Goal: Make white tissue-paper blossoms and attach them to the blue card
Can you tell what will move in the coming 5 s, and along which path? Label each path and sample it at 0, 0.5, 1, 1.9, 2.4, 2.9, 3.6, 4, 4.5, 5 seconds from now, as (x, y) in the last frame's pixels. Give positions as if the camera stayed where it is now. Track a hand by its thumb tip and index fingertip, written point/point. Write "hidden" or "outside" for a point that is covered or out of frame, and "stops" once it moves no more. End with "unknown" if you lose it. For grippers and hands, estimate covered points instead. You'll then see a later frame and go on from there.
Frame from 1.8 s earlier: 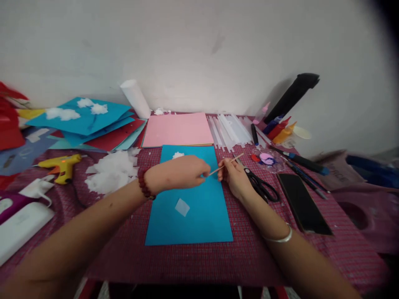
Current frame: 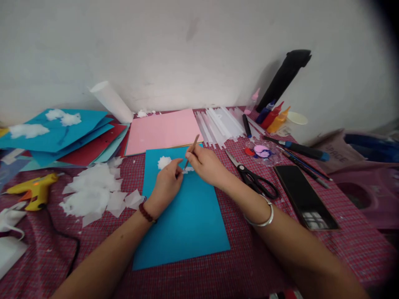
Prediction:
thin wooden stick: (192, 150) (204, 142) (190, 151) (188, 153) (189, 151) (200, 148) (199, 152) stops
white tissue square: (134, 199) (134, 199) (134, 199) (134, 199) (134, 199) (134, 199) (134, 199) (135, 202) (147, 175) (185, 169)
left hand: (180, 173)/(183, 161) (179, 167)/(180, 171) (181, 174)/(184, 175) (183, 172)/(184, 175) (184, 171)/(185, 174) (184, 170)/(185, 171) (171, 223)/(171, 228) (127, 208)/(133, 201) (147, 182)/(151, 183) (181, 174)/(185, 177)
right hand: (187, 154)/(186, 157) (197, 143)/(196, 148) (185, 156)/(185, 159) (184, 158)/(186, 159) (184, 157)/(187, 160) (193, 151)/(192, 155) (192, 155)/(193, 157) stops

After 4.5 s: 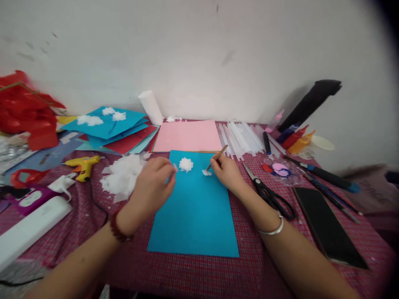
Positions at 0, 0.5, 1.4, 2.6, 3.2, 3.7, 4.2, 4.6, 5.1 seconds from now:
white tissue square: (175, 169) (204, 172) (204, 172) (207, 173) (207, 173) (207, 173) (207, 173) hidden hidden
white tissue square: hidden (160, 192) (160, 192) (160, 192) (159, 195) (191, 176) (197, 171) (202, 175) (204, 172)
left hand: (174, 174)/(176, 176) (199, 175)/(202, 179) (200, 175)/(203, 178) (157, 176)/(160, 178) (155, 191)/(156, 194) (191, 181)/(196, 177) (196, 172)/(199, 170) (197, 178)/(199, 182) (201, 174)/(202, 177)

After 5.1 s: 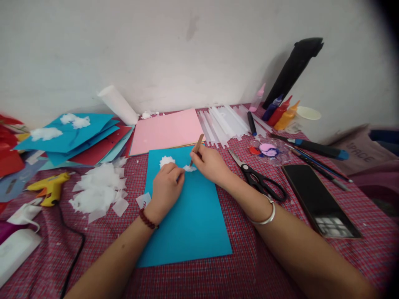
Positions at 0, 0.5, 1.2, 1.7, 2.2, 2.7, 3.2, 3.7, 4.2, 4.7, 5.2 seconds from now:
thin wooden stick: (196, 149) (193, 150) (185, 156) (185, 159) (200, 168) (197, 171) (197, 167) (204, 166) (203, 165) (210, 160) (217, 157)
white tissue square: (143, 201) (143, 201) (143, 201) (143, 201) (143, 201) (143, 201) (147, 201) (146, 203) (148, 199) (169, 190) (197, 175)
left hand: (182, 172)/(185, 175) (185, 175)/(187, 177) (183, 171)/(183, 178) (183, 171)/(184, 177) (179, 172)/(184, 176) (157, 173)/(162, 168) (140, 200)/(133, 196) (147, 193)/(142, 197) (146, 201)/(139, 197) (167, 193)/(163, 197) (194, 174)/(197, 171)
right hand: (192, 154)/(192, 157) (189, 153)/(189, 157) (184, 162)/(185, 162) (184, 163)/(185, 162) (197, 161)/(201, 164) (193, 165)/(199, 165) (195, 164)/(199, 165) (200, 162)/(201, 163) (198, 163)/(200, 164) (200, 160)/(201, 162) (212, 156)/(212, 157)

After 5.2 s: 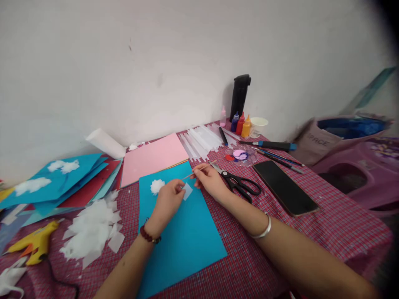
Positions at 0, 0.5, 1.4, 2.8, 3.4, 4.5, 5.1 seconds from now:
thin wooden stick: (198, 170) (199, 177) (195, 177) (197, 179) (197, 179) (198, 174) (203, 174)
white tissue square: (116, 242) (116, 242) (116, 242) (118, 241) (125, 243) (161, 211) (183, 190)
left hand: (183, 190)/(185, 187) (182, 185)/(183, 185) (172, 182)/(174, 180) (111, 243)/(121, 234) (124, 242)/(120, 245) (160, 207)/(159, 214) (182, 193)/(181, 192)
right hand: (194, 171)/(194, 172) (193, 179)/(193, 181) (188, 179)/(189, 180) (194, 175)/(194, 180) (192, 178)/(193, 180) (194, 173)/(195, 176) (199, 171)/(199, 175)

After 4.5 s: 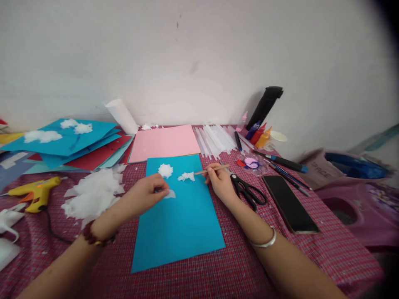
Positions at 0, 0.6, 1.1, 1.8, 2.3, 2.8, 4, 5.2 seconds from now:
thin wooden stick: (211, 169) (218, 170) (209, 175) (215, 171) (207, 174) (201, 176) (210, 170) (212, 171)
white tissue square: (170, 194) (191, 181) (186, 193) (188, 184) (190, 179) (188, 177) stops
white tissue square: hidden hidden hidden hidden hidden hidden (111, 203) (127, 199)
left hand: (170, 190)/(166, 197) (189, 184)/(189, 183) (184, 191)/(183, 195) (185, 183)/(184, 181) (185, 180)/(186, 177) (182, 174)/(183, 177) (134, 154)/(133, 154) (126, 198)/(118, 205)
right hand: (208, 167)/(206, 171) (215, 166)/(213, 170) (206, 172)/(204, 176) (213, 168)/(210, 171) (204, 173)/(201, 177) (199, 177)/(194, 179) (204, 168)/(203, 171) (208, 168)/(207, 171)

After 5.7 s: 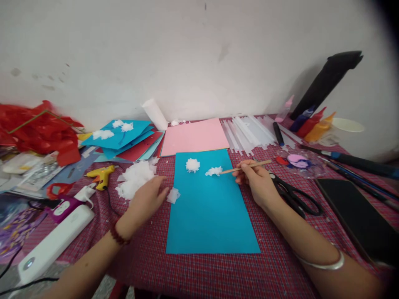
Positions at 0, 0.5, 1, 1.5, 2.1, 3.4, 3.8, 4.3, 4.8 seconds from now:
thin wooden stick: (244, 167) (245, 167) (240, 170) (241, 170) (240, 165) (237, 171) (234, 177) (237, 171) (235, 171)
white tissue square: (173, 196) (174, 195) (165, 191) (183, 203) (205, 171) (213, 170) stops
left hand: (168, 189)/(170, 184) (175, 198)/(170, 202) (165, 189)/(162, 193) (184, 204)/(180, 209) (205, 171)/(203, 171) (210, 166)/(211, 165) (206, 160)/(207, 160) (174, 185)/(171, 188) (181, 187)/(176, 189)
right hand: (240, 163)/(238, 166) (241, 163)/(240, 166) (239, 165)/(237, 170) (237, 166)/(236, 171) (236, 162)/(235, 166) (230, 170)/(226, 173) (228, 176)/(223, 178) (233, 167)/(232, 172) (231, 168)/(231, 173)

